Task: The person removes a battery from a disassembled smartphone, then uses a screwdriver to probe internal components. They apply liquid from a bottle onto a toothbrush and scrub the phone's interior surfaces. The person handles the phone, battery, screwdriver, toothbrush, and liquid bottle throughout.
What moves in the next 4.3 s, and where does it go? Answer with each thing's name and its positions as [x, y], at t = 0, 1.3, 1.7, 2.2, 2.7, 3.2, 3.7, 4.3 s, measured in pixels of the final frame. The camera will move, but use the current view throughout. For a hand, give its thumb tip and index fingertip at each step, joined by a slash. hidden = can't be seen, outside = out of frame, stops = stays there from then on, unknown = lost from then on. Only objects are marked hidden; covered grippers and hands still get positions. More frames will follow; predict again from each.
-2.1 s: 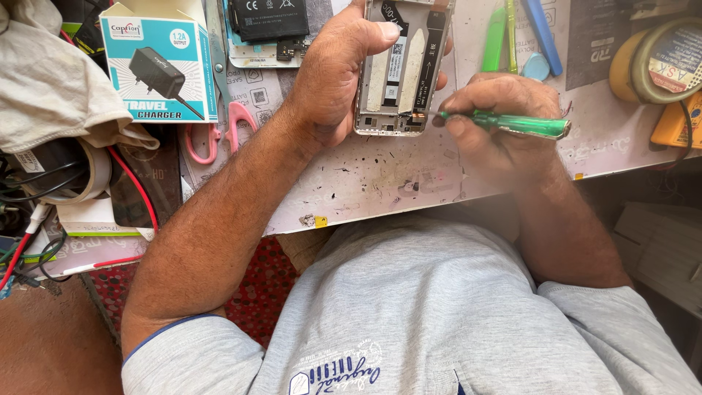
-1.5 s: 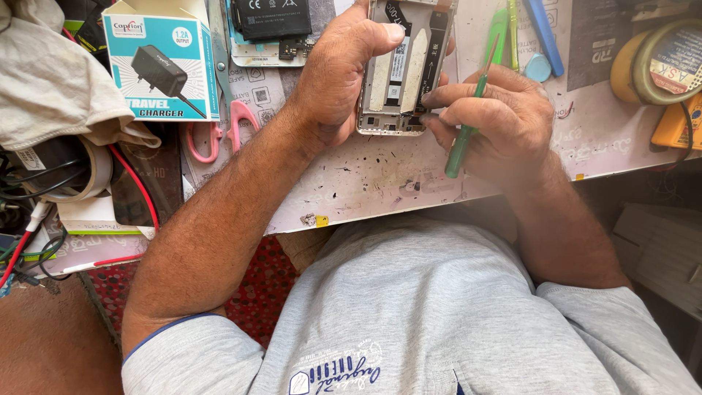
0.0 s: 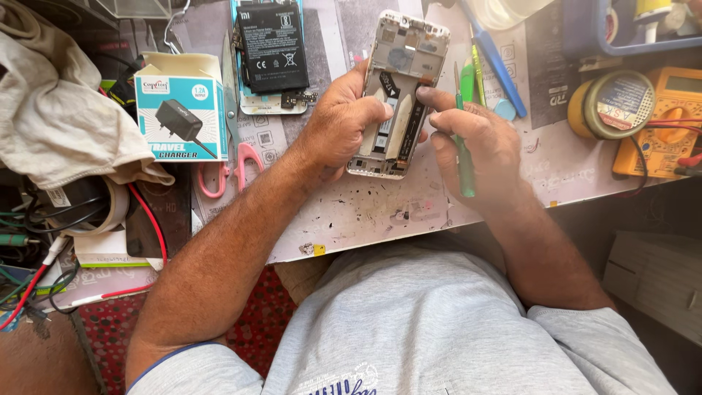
green-handled screwdriver: [463, 140] [477, 128] [477, 129] [478, 129] [480, 132] [480, 135] [467, 148] [444, 166]
right hand: [433, 129]/[442, 119] [443, 117]/[460, 108] [443, 120]/[459, 110] [443, 120]/[460, 109] [444, 120]/[463, 111] [443, 123]/[461, 115] [424, 141]/[445, 134] [404, 161]/[417, 155]

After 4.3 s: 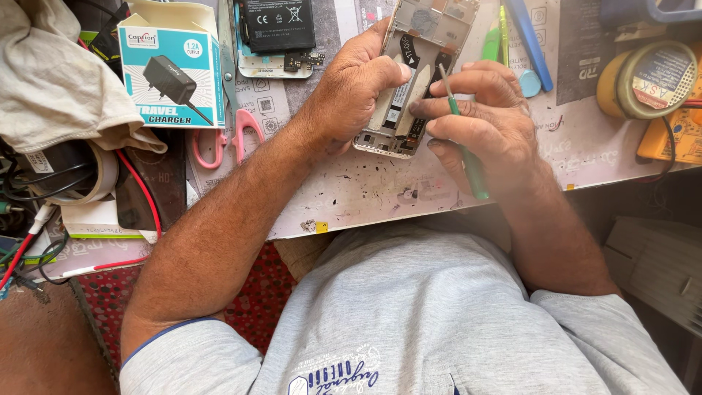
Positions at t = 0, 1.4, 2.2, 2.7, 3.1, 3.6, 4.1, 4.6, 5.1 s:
opened white smartphone frame: [417, 72] [419, 76] [421, 76] [433, 87] [441, 85] [449, 109] [454, 114] [471, 91] [462, 109]
green-handled screwdriver: [463, 140] [479, 129] [514, 119] [559, 73] [568, 74] [567, 75] [564, 78] [600, 117] [575, 136]
left hand: [403, 73]/[424, 22] [405, 73]/[430, 29] [403, 78]/[429, 39] [414, 97]/[454, 56] [423, 62]/[465, 60] [445, 144]/[477, 69] [444, 163]/[475, 80] [442, 118]/[462, 90] [447, 112]/[458, 96]
right hand: [419, 134]/[434, 127] [429, 115]/[449, 113] [459, 98]/[485, 83] [502, 60]/[539, 53] [511, 68]/[545, 60] [510, 64]/[543, 54] [512, 67]/[541, 64] [531, 95]/[587, 96] [490, 131]/[540, 144]

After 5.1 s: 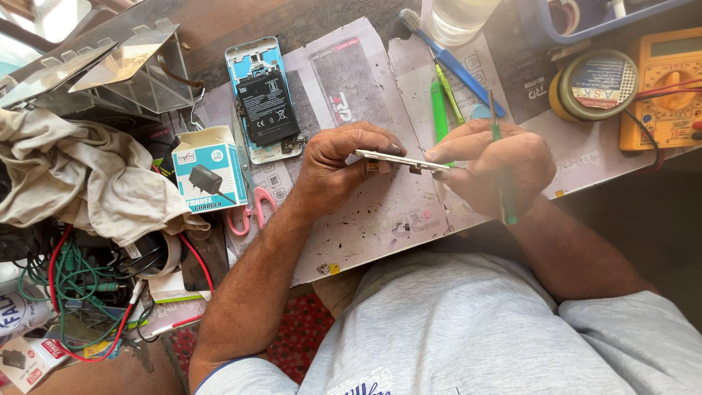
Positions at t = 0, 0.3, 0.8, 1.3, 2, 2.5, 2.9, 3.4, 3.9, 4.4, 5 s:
opened white smartphone frame: [401, 162] [399, 148] [388, 146] [375, 137] [362, 134] [355, 120] [359, 118] [355, 114] [356, 113] [359, 114] [356, 106]
green-handled screwdriver: [501, 165] [494, 163] [490, 141] [448, 188] [427, 218] [440, 170] [451, 135] stops
left hand: [390, 168]/[395, 154] [388, 167]/[394, 147] [381, 155]/[393, 117] [367, 144]/[382, 116] [351, 133]/[367, 105] [355, 124]/[348, 91] [324, 117]/[344, 85] [343, 138]/[350, 123] [347, 150]/[357, 103] [347, 151]/[357, 96] [361, 138]/[360, 91]
right hand: [432, 174]/[475, 176] [436, 172]/[479, 158] [430, 149]/[467, 128] [402, 197]/[441, 199] [391, 226]/[417, 215] [395, 178]/[421, 154] [413, 147]/[436, 129] [408, 148]/[427, 133] [409, 148]/[428, 129] [410, 145]/[430, 130] [409, 147]/[432, 126]

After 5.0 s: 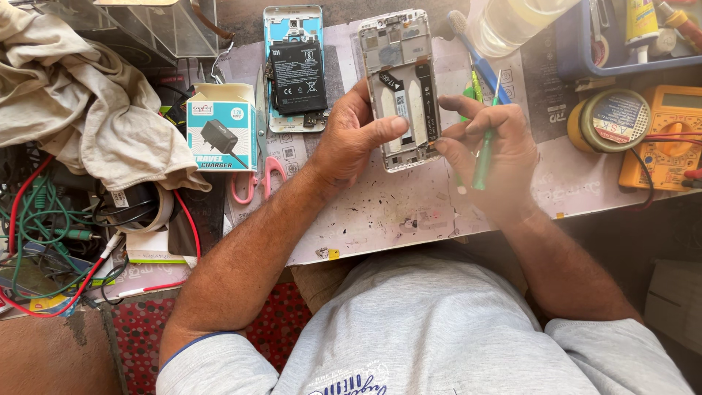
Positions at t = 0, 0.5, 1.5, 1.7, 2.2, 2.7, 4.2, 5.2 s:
opened white smartphone frame: [400, 91] [399, 95] [401, 104] [400, 105] [400, 109] [400, 111] [408, 131] [408, 131]
green-handled screwdriver: [488, 136] [483, 144] [486, 144] [487, 142] [484, 146] [484, 145] [473, 134] [473, 134]
blue toothbrush: [483, 68] [483, 68] [483, 68] [483, 68] [483, 68] [483, 68] [519, 80] [658, 64]
left hand: [403, 122]/[403, 78] [404, 123]/[403, 87] [407, 130]/[404, 90] [407, 130]/[404, 90] [407, 130]/[403, 88] [405, 131]/[401, 90] [390, 115]/[372, 51] [421, 106]/[430, 75]
right hand: [442, 141]/[474, 124] [436, 148]/[468, 132] [443, 142]/[471, 133] [443, 143]/[472, 133] [434, 156]/[471, 134] [435, 152]/[469, 134] [521, 109]/[531, 93] [575, 98]/[632, 63]

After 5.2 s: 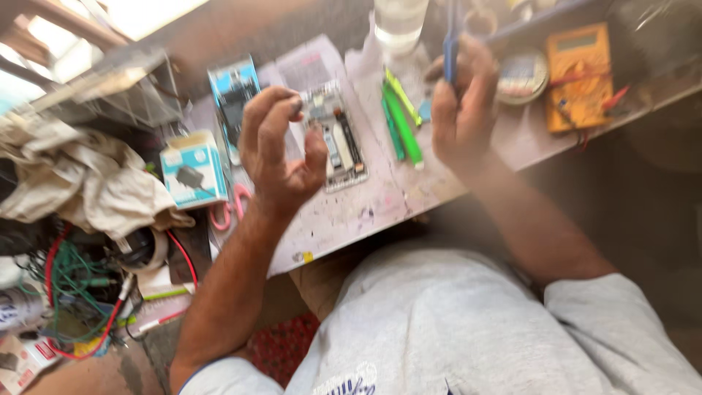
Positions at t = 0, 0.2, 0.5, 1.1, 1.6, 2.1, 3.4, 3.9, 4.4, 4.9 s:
blue toothbrush: [451, 46] [455, 16] [460, 12] [446, 14] [443, 14] [439, 13] [440, 23] [400, 115] [364, 168] [360, 170]
left hand: [309, 124]/[295, 100] [327, 71]/[322, 50] outside outside outside outside outside [316, 119]/[304, 100] [314, 124]/[339, 122] [264, 160]/[327, 109]
right hand: [444, 84]/[465, 47] [447, 84]/[465, 41] [449, 72]/[463, 24] [435, 68]/[447, 23] [436, 68]/[444, 23] [430, 69]/[442, 19] [438, 64]/[441, 16] [415, 143]/[404, 111] [388, 186]/[373, 159] [389, 195]/[372, 166]

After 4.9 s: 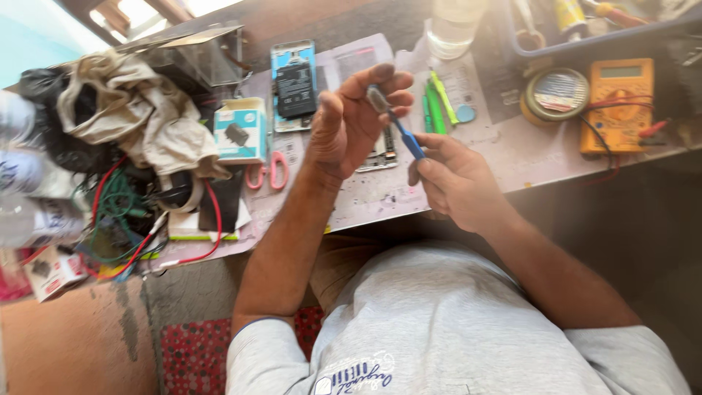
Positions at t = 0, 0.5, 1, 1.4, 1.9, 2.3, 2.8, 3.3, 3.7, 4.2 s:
blue toothbrush: [405, 134] [401, 144] [512, 39] [525, 32] [544, 40] [546, 48] [520, 40] [495, 27] [477, 2] outside
clear plastic bottle: [455, 23] [455, 23] [455, 23] [459, 12] outside outside outside [443, 0] outside outside
left hand: [329, 102]/[387, 74] [311, 112]/[370, 72] [416, 20]/[413, 4] [493, 13]/outside outside outside outside outside outside outside
right hand: [425, 164]/[413, 140] [425, 174]/[409, 149] [502, 84]/[515, 47] [514, 73]/[529, 37] [531, 83]/[545, 47] [533, 90]/[548, 53] [510, 91]/[524, 54] [489, 69]/[501, 32] [469, 44]/[478, 5] [467, 43]/[475, 5]

